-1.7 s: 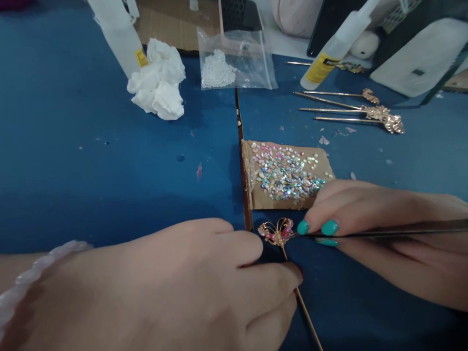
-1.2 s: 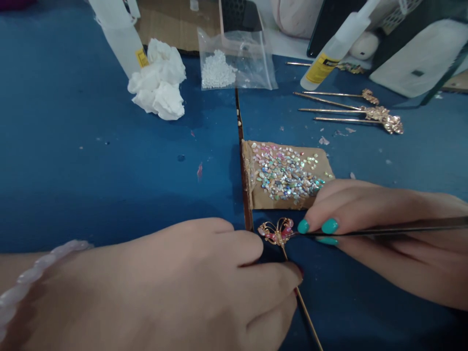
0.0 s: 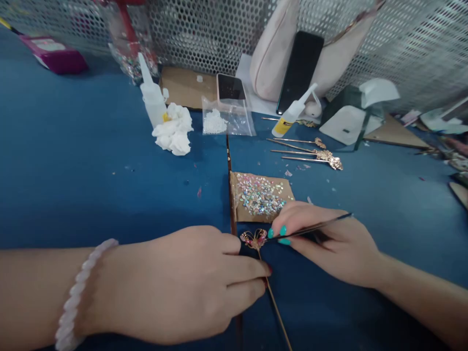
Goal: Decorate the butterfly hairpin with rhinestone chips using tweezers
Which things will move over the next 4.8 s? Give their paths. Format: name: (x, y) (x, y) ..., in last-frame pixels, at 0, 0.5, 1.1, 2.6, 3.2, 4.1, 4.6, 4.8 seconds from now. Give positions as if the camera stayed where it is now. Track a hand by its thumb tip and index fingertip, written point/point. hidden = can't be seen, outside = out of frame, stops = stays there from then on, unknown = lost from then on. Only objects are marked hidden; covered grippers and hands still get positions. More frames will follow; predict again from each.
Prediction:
metal tweezers: (311, 228) (304, 236) (296, 246) (322, 256) (313, 264) stops
left hand: (244, 307)/(267, 293) (242, 303)/(263, 292) (241, 305)/(263, 294) (242, 308)/(259, 294) (242, 308)/(257, 291) stops

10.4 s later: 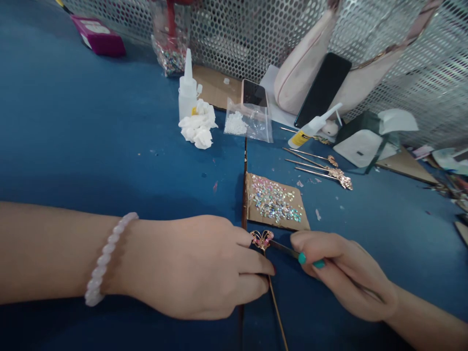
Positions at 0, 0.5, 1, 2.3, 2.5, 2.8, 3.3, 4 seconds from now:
metal tweezers: (323, 267) (333, 249) (346, 246) (324, 267) (325, 267) (329, 271) (331, 276) (308, 252)
left hand: (245, 305)/(259, 286) (248, 299)/(261, 286) (245, 298)/(263, 294) (243, 300)/(261, 288) (243, 299)/(262, 289) (250, 302)/(264, 289) (259, 307)/(268, 291) (254, 301)/(268, 291)
right hand: (311, 255)/(302, 264) (323, 236)/(313, 241) (333, 227)/(317, 229) (294, 250)/(290, 254) (296, 252)/(290, 254) (298, 253)/(295, 259) (296, 264)/(297, 270) (291, 253)/(296, 256)

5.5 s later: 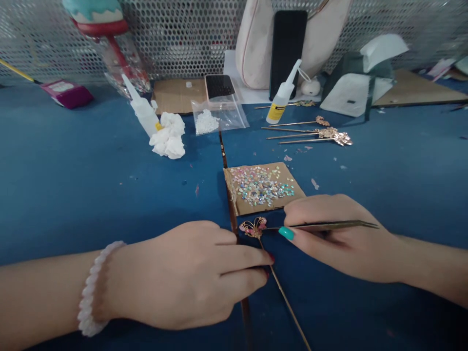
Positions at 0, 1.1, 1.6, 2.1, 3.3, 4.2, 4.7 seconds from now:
right hand: (290, 221)/(319, 244) (290, 223)/(321, 243) (290, 223)/(320, 243) (289, 222)/(315, 246) (288, 222)/(310, 246) stops

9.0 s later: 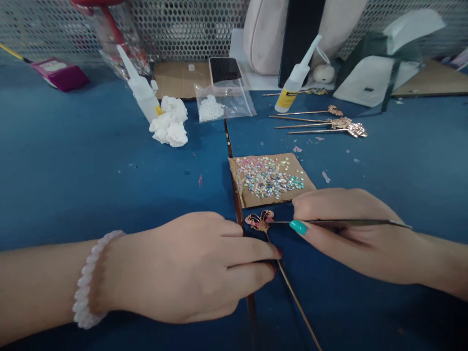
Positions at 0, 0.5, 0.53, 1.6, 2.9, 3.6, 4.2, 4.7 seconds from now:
metal tweezers: (339, 222) (339, 222) (339, 222) (339, 223) (339, 225) (398, 231) (342, 189) (318, 170)
right hand: (298, 214)/(327, 243) (296, 214)/(325, 242) (295, 214)/(325, 242) (296, 217)/(320, 243) (296, 218)/(318, 244) (340, 228)/(313, 244) (327, 184)/(300, 180) (319, 168)/(299, 154)

